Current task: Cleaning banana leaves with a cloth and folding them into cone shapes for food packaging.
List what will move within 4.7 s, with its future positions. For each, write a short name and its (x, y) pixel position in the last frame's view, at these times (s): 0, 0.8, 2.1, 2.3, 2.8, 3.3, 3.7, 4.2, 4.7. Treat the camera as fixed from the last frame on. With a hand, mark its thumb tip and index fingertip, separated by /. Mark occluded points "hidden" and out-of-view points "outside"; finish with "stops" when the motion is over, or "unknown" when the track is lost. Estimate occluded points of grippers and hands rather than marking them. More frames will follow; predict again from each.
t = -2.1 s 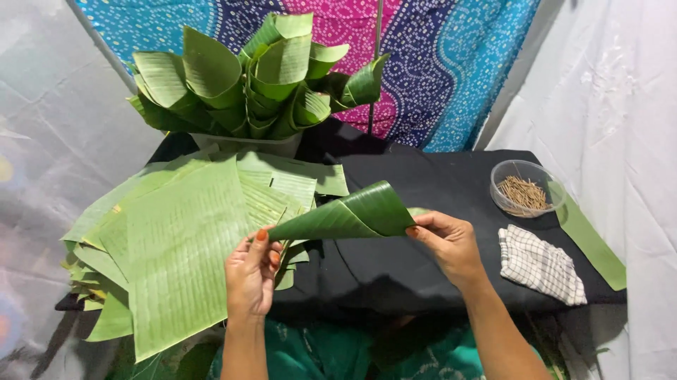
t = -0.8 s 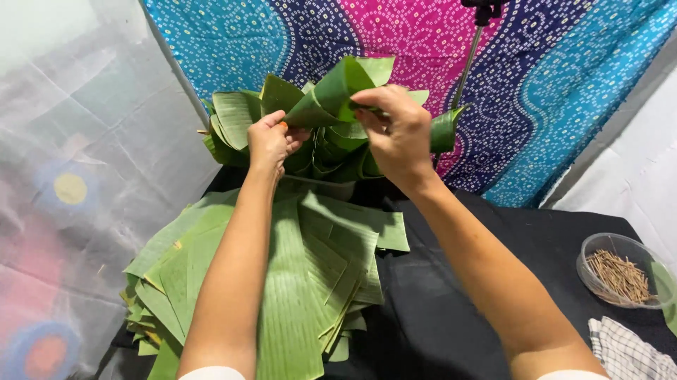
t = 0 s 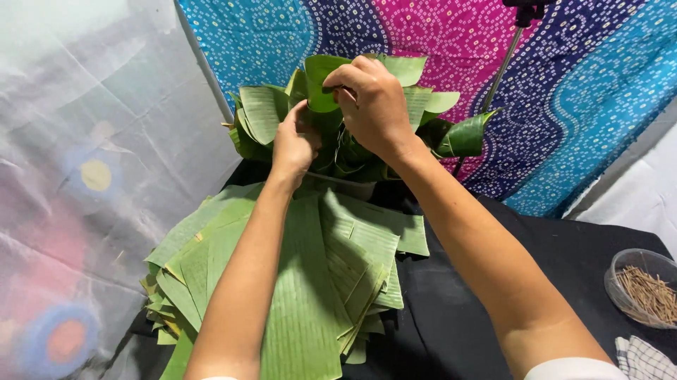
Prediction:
rolled banana leaf cone: (324, 89) (308, 106) (309, 117) stops
banana leaf sheet: (291, 290) (291, 290) (260, 325) (263, 322) (298, 302) (431, 304) (516, 308) (522, 323) (521, 320)
white checkered cloth: (647, 361) (647, 361) (647, 361) (647, 361) (647, 361) (647, 361) (647, 361) (635, 368) (627, 347)
left hand: (311, 139)/(311, 104) (307, 157)/(297, 122) outside/(201, 349) outside/(201, 355) (244, 364)/(219, 332) (331, 312)/(359, 301) (422, 290)/(415, 269) (422, 286)/(413, 257) (419, 287)/(431, 271)
right hand: (339, 92)/(331, 85) (338, 177)/(325, 170) (323, 261)/(328, 230) (319, 236)/(321, 232) (367, 235)/(373, 234) (496, 280)/(500, 284) (580, 343)/(587, 340) outside/(642, 378) (671, 353)/(648, 323)

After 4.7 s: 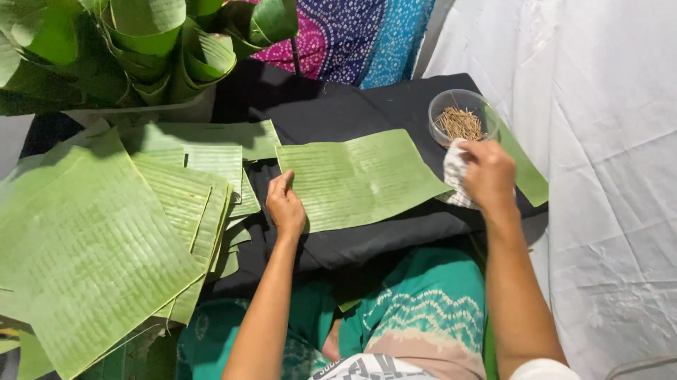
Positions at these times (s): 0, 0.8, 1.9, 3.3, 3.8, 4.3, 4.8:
white checkered cloth: (458, 174) (319, 205) (391, 168) (366, 181) (420, 179) (402, 152) (446, 187)
right hand: (474, 164)/(457, 148) (319, 195)/(307, 179) (385, 150)/(382, 148) (338, 182)/(326, 168) (388, 176)/(384, 156) (372, 152)/(362, 138) (443, 192)/(426, 180)

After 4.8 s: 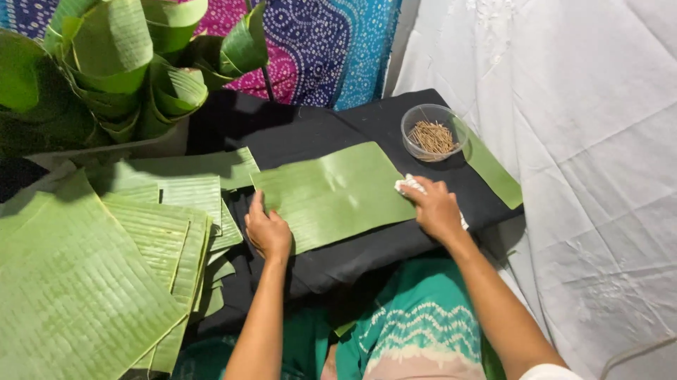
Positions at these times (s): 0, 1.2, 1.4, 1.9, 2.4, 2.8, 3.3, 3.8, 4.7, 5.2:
banana leaf sheet: (333, 195) (332, 194) (329, 200) (330, 194) (334, 191) (333, 199) (347, 188) (320, 210) (323, 204) (333, 197)
white checkered cloth: (421, 196) (292, 204) (317, 177) (324, 201) (335, 220) (362, 179) (428, 189) (445, 198) stops
left hand: (273, 215)/(261, 192) (324, 256)/(337, 257) (324, 263)/(336, 256) (324, 261)/(335, 254) (323, 262)/(334, 255) (324, 256)/(338, 259) (302, 232)/(311, 214) (272, 241)/(266, 230) (303, 187)/(294, 174) (296, 193)/(295, 183)
right hand: (418, 202)/(401, 192) (294, 214)/(277, 220) (291, 174)/(283, 183) (305, 206)/(299, 212) (318, 249)/(302, 235) (346, 189)/(328, 181) (430, 199)/(422, 197) (389, 191)/(381, 193) (342, 224)/(343, 198) (374, 207)/(387, 183)

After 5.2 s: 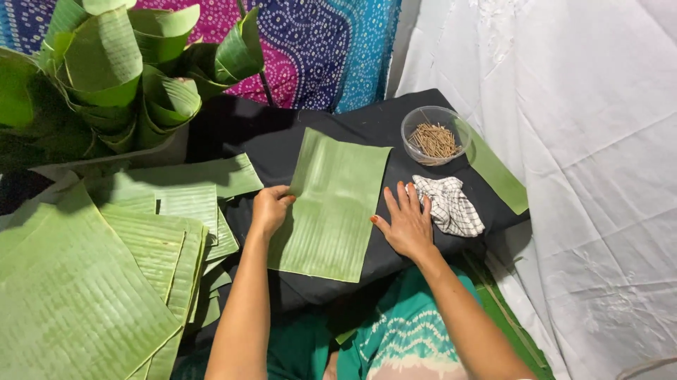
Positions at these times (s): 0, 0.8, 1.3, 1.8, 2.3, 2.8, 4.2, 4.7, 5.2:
banana leaf sheet: (332, 206) (332, 212) (333, 209) (329, 207) (328, 213) (331, 215) stops
left hand: (294, 202)/(294, 191) (294, 196)/(311, 188) (289, 197)/(297, 172) (286, 195)/(295, 181) (289, 190)/(297, 181) (299, 193)/(296, 186) (287, 179)/(301, 187) (301, 196)/(299, 189) (302, 201)/(303, 194)
right hand: (373, 216)/(387, 191) (361, 145)/(347, 170) (349, 166)/(343, 157) (343, 186)/(339, 183) (344, 187)/(355, 202) (358, 184)/(352, 180) (356, 197)/(354, 198) (340, 200)/(370, 207) (353, 197)/(355, 199)

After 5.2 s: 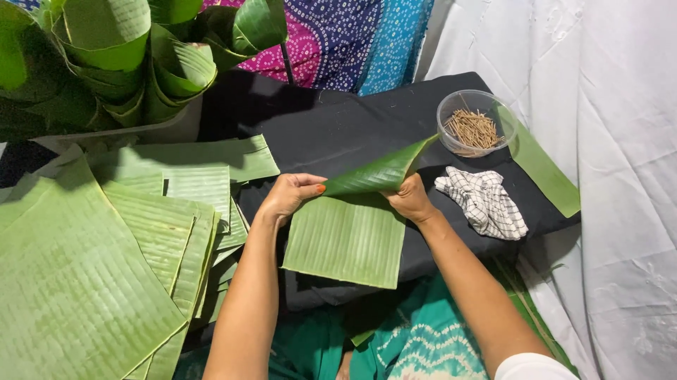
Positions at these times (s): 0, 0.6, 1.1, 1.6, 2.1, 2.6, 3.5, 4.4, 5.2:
banana leaf sheet: (353, 209) (365, 188) (375, 195) (371, 188) (366, 195) (362, 196) (365, 191) (350, 168) (364, 155)
left hand: (322, 188)/(323, 180) (321, 180)/(321, 162) (315, 172)/(320, 163) (313, 174)/(312, 161) (310, 174)/(315, 164) (299, 173)/(311, 162) (315, 191)/(316, 180) (329, 216)/(343, 198) (350, 225)/(340, 218)
right hand: (379, 186)/(381, 188) (402, 161)/(410, 140) (390, 177)/(386, 160) (399, 168)/(382, 147) (382, 183)/(377, 168) (382, 189)/(379, 174) (391, 179)/(391, 169) (370, 142)/(353, 127) (359, 113)/(359, 59)

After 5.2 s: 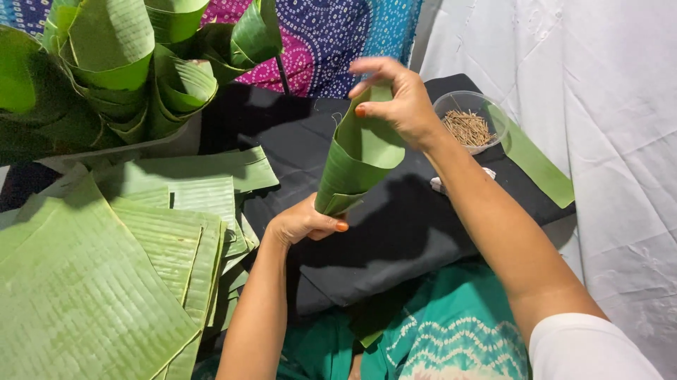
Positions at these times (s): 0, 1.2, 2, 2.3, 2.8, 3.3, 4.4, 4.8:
banana leaf sheet: (358, 156) (334, 146) (246, 138) (233, 139) (222, 139) (324, 165) (383, 216) (359, 161)
thin banana leaf strip: hidden hidden (339, 227) (362, 234) (423, 277) hidden hidden hidden
left hand: (347, 226)/(337, 219) (341, 201)/(341, 192) (293, 155)/(286, 146) (285, 155)/(278, 140) (292, 157)/(268, 140) (379, 236)/(370, 219) (377, 294)/(372, 286) (346, 230)/(340, 208)
right hand: (350, 115)/(347, 64) (359, 79)/(335, 80) (349, 227)/(351, 234) (393, 250)/(384, 255) (458, 297)/(456, 292) (544, 336)/(553, 272) (375, 198)/(371, 191) (331, 204)/(342, 175)

